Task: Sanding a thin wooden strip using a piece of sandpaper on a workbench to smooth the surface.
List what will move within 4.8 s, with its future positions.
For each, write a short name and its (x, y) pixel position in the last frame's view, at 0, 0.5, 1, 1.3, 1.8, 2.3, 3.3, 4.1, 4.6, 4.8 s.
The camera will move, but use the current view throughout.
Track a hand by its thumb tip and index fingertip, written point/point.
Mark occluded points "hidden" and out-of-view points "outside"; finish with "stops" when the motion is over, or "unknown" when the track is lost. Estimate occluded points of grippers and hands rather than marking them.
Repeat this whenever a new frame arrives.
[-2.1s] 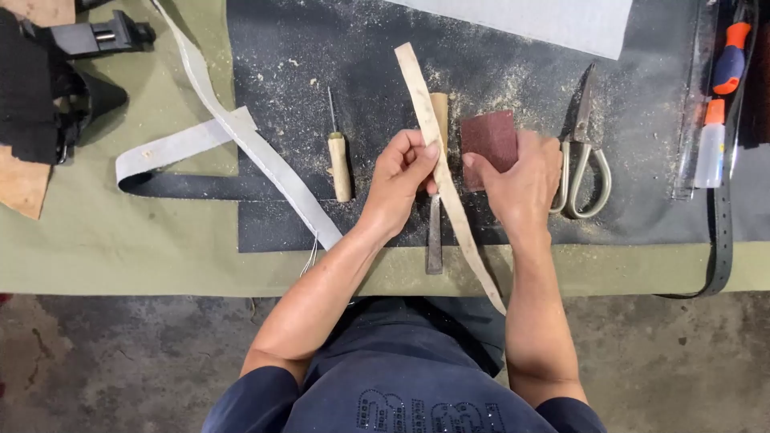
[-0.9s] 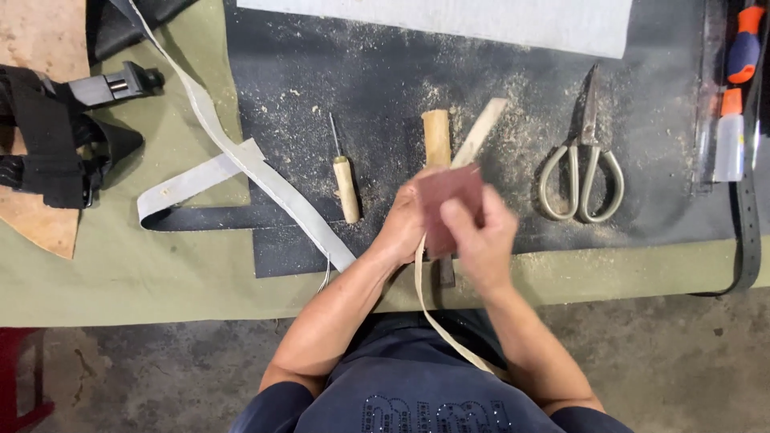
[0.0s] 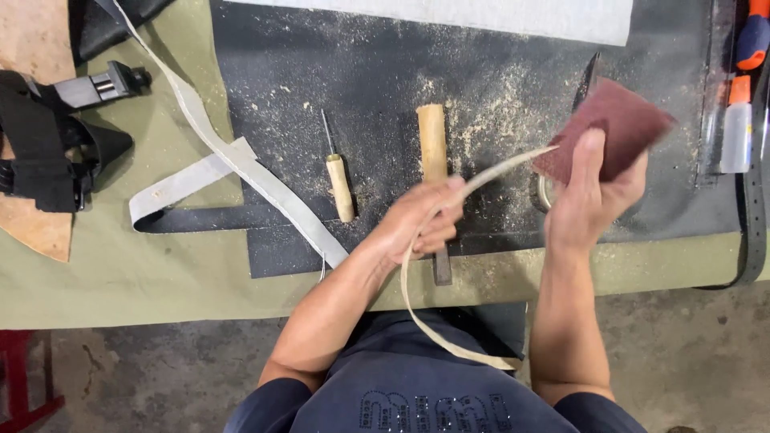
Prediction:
thin pale flexible strip: (413, 241) (428, 263) (464, 238) (457, 240) (456, 240) (452, 239) (499, 213) (452, 231) (454, 208) (458, 212)
reddish-brown sandpaper: (604, 136) (493, 196) (509, 206) (624, 127) (513, 205) (489, 233) (549, 178) (482, 219) (493, 228) (500, 203)
left hand: (462, 186)/(451, 216) (460, 185)/(469, 207) (463, 229)/(471, 247) (452, 247)/(450, 270) (449, 244)/(457, 266) (449, 238)/(453, 255) (447, 258)/(456, 277) (431, 254)/(440, 271) (427, 240)/(437, 257) (433, 240)/(441, 259)
right hand: (593, 132)/(614, 114) (472, 194)/(484, 173) (486, 202)/(496, 185) (616, 119)/(616, 105) (493, 196)/(504, 179) (461, 243)/(469, 212) (523, 175)/(536, 153) (466, 219)/(466, 193) (466, 228)/(479, 199) (482, 198)/(497, 173)

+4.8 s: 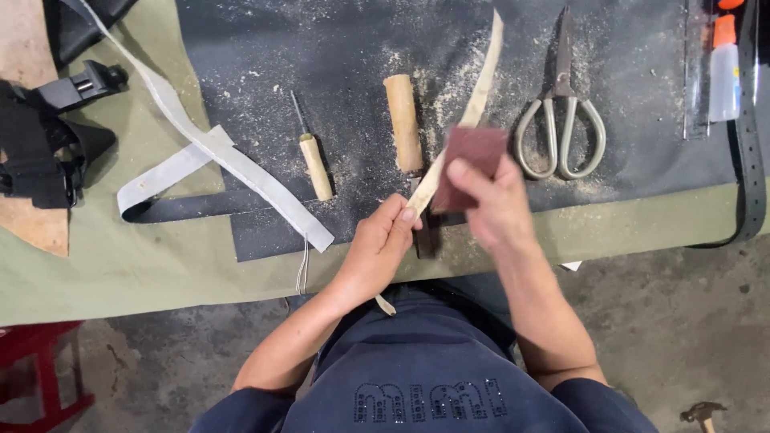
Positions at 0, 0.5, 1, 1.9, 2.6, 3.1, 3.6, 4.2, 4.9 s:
thin pale flexible strip: (431, 180) (414, 180) (421, 214) (405, 230) (397, 223) (399, 239) (406, 235) (398, 231) (391, 236)
reddish-brown sandpaper: (469, 167) (526, 136) (453, 199) (436, 223) (631, 92) (433, 217) (555, 121) (430, 228) (420, 226)
left hand: (407, 210)/(417, 228) (407, 204)/(408, 212) (410, 226)/(408, 243) (403, 239)/(398, 270) (357, 269)/(365, 293) (389, 252)/(392, 279) (356, 282)/(361, 308) (387, 244)/(395, 268) (385, 246)/(391, 271)
right hand: (450, 163)/(465, 138) (524, 130)/(516, 119) (435, 207)/(442, 181) (416, 240)/(408, 213) (643, 74)/(637, 69) (416, 221)/(416, 201) (541, 106)/(551, 98) (411, 239)/(411, 208) (394, 239)/(393, 213)

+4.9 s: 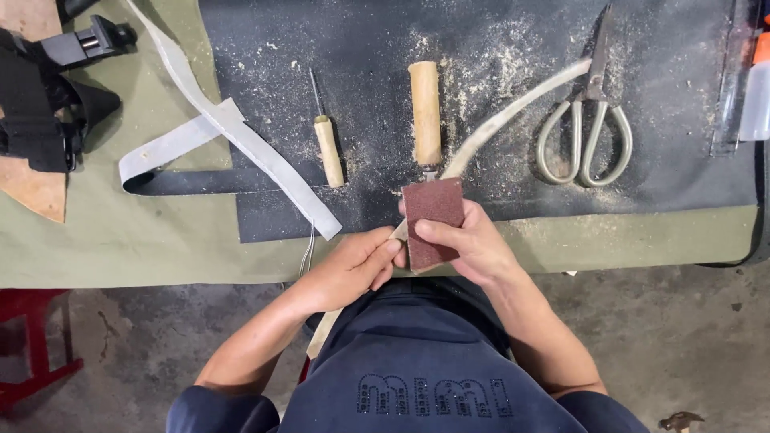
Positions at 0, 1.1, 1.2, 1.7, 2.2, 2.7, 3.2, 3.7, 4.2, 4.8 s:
thin pale flexible strip: (402, 230) (421, 229) (408, 218) (418, 217) (418, 210) (414, 217) (398, 194) (414, 226) (408, 238) (409, 221)
reddish-brown sandpaper: (433, 223) (584, 140) (611, 139) (494, 180) (454, 213) (446, 218) (490, 217) (447, 234) (566, 142) (461, 226)
left hand: (395, 240)/(399, 266) (400, 245)/(406, 264) (396, 234)/(402, 252) (398, 232)/(401, 229) (402, 226)/(401, 217) (401, 230)/(403, 226) (392, 220)/(389, 224) (407, 239)/(411, 246) (385, 261)/(385, 284) (394, 235)/(395, 261)
right hand: (406, 234)/(405, 206) (564, 131)/(584, 101) (610, 134)/(601, 101) (475, 172)/(486, 150) (430, 214)/(445, 186) (425, 227)/(440, 196) (466, 227)/(521, 166) (413, 249)/(422, 195) (546, 132)/(562, 118) (436, 245)/(445, 189)

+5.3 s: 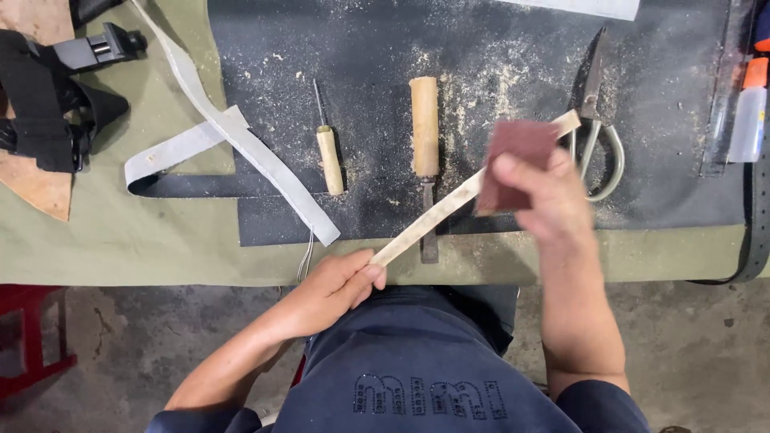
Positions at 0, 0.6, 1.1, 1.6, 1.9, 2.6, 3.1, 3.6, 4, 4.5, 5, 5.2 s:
thin pale flexible strip: (410, 235) (402, 238) (405, 243) (398, 240) (398, 238) (426, 239) (408, 246) (412, 241) (400, 232) (415, 228) (416, 222) (414, 216)
reddish-brown sandpaper: (516, 165) (438, 239) (565, 136) (432, 245) (609, 139) (456, 242) (603, 128) (451, 234) (482, 219) (494, 183) (471, 192) (489, 183)
left hand: (373, 267)/(375, 293) (390, 249)/(391, 274) (366, 277)/(372, 303) (398, 245)/(394, 271) (368, 266)/(374, 292) (418, 243)/(422, 266) (379, 265)/(384, 285) (400, 243)/(403, 268) (385, 232)/(393, 260) (403, 224)/(403, 253) (406, 217)/(401, 249) (404, 210)/(400, 242)
right hand: (494, 156)/(502, 137) (411, 254)/(416, 204) (546, 119)/(561, 108) (408, 267)/(414, 220) (588, 134)/(594, 123) (434, 248)/(443, 226) (586, 116)/(600, 103) (430, 243)/(437, 221) (455, 226)/(475, 193) (477, 181)/(487, 159) (445, 194)/(458, 170) (474, 179)/(487, 160)

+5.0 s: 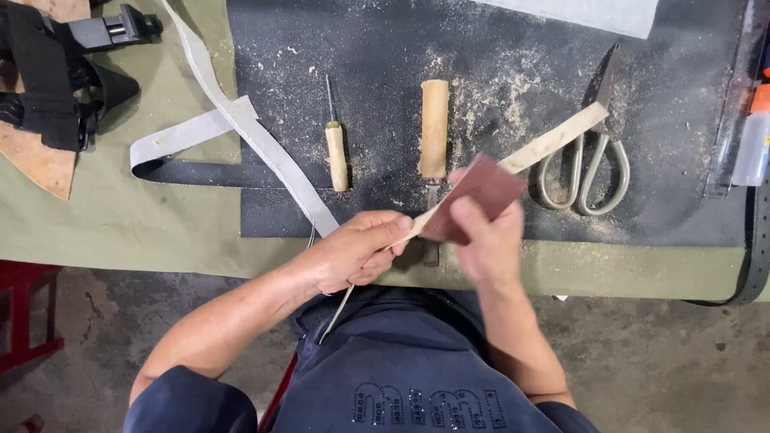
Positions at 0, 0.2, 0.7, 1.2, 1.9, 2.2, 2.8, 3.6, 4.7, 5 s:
thin pale flexible strip: (417, 225) (417, 219) (411, 210) (406, 201) (400, 198) (383, 187) (398, 205) (450, 169) (403, 190) (404, 204)
reddish-brown sandpaper: (474, 198) (492, 189) (560, 155) (471, 223) (443, 195) (514, 135) (436, 199) (525, 150) (474, 191) (459, 189)
left hand: (408, 219)/(402, 251) (407, 212)/(401, 243) (397, 204)/(394, 234) (396, 192)/(384, 223) (396, 186)/(374, 216) (367, 177)/(351, 213) (398, 193)/(375, 217) (438, 168)/(447, 189) (394, 194)/(398, 215) (395, 215)/(403, 231)
right hand: (448, 199)/(462, 175) (478, 185)/(492, 167) (554, 136)/(568, 133) (451, 234)/(467, 215) (423, 208)/(438, 179) (502, 129)/(518, 111) (415, 207)/(428, 180) (499, 142)/(521, 124) (456, 189)/(473, 166) (444, 181)/(453, 164)

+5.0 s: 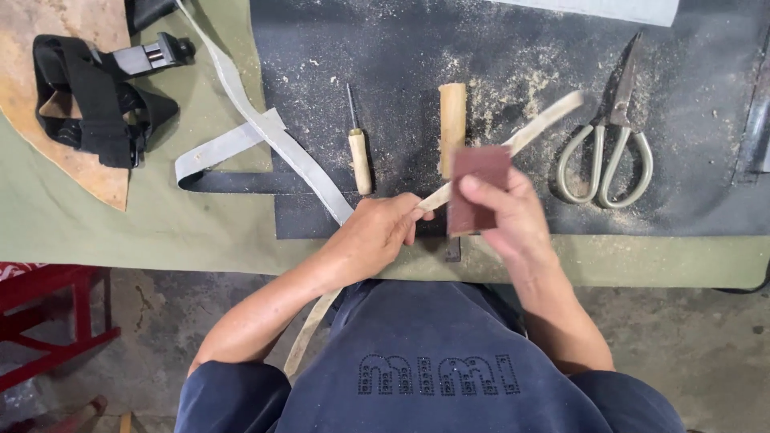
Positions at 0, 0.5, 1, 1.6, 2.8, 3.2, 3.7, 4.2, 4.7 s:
thin pale flexible strip: (426, 206) (419, 204) (384, 213) (390, 226) (404, 218) (392, 211) (402, 242) (418, 221) (393, 250)
reddish-brown sandpaper: (478, 189) (453, 211) (631, 127) (515, 152) (499, 149) (549, 142) (534, 136) (449, 221) (597, 95)
left hand: (417, 217)/(426, 231) (413, 212)/(415, 224) (377, 216)/(373, 247) (383, 232)/(383, 259) (397, 222)/(400, 241) (380, 217)/(392, 233) (394, 246)/(397, 262) (410, 226)/(417, 239) (382, 255)/(390, 272)
right hand: (463, 182)/(471, 165) (435, 216)/(446, 188) (636, 115)/(618, 99) (501, 141)/(504, 122) (483, 141)/(487, 125) (517, 136)/(546, 135) (517, 115)/(527, 107) (425, 231)/(428, 203) (594, 72)/(590, 64)

